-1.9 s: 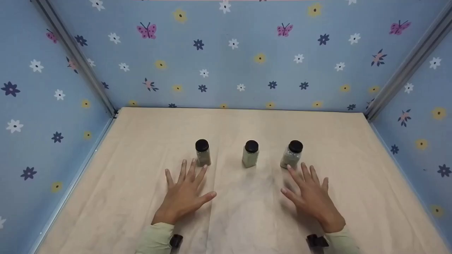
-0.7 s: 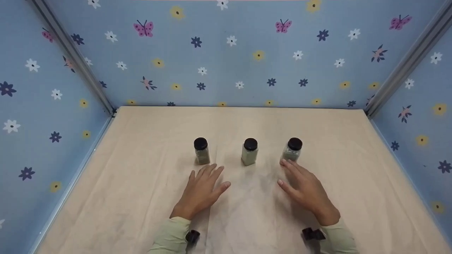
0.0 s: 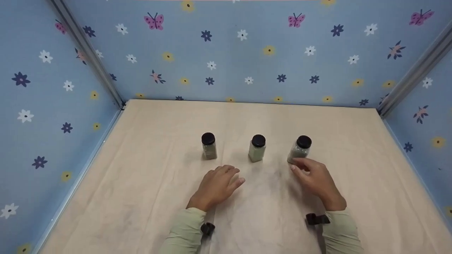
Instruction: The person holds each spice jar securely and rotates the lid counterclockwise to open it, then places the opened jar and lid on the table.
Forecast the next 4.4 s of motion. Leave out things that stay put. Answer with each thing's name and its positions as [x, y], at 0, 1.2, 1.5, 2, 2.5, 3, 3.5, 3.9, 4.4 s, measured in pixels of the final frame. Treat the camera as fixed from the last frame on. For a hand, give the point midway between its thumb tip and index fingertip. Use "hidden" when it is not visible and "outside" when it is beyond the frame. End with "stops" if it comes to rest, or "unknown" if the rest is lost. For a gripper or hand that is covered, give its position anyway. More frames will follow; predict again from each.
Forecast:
left hand: [236, 172] [257, 173] [262, 170] [268, 168] [281, 156] [292, 141] [298, 138] stops
right hand: [287, 161] [298, 157] [298, 154] [299, 153] stops

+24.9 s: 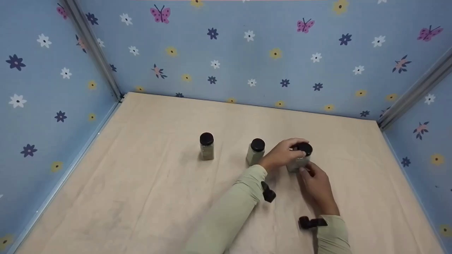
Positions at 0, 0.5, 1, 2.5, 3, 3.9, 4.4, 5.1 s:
black spice jar lid: [304, 148] [305, 147] [303, 145] [291, 168] [287, 175] [293, 183] [295, 186] [297, 190]
left hand: [302, 144] [302, 143] [299, 141] [287, 167] [289, 175] [292, 182] [294, 185] [295, 190]

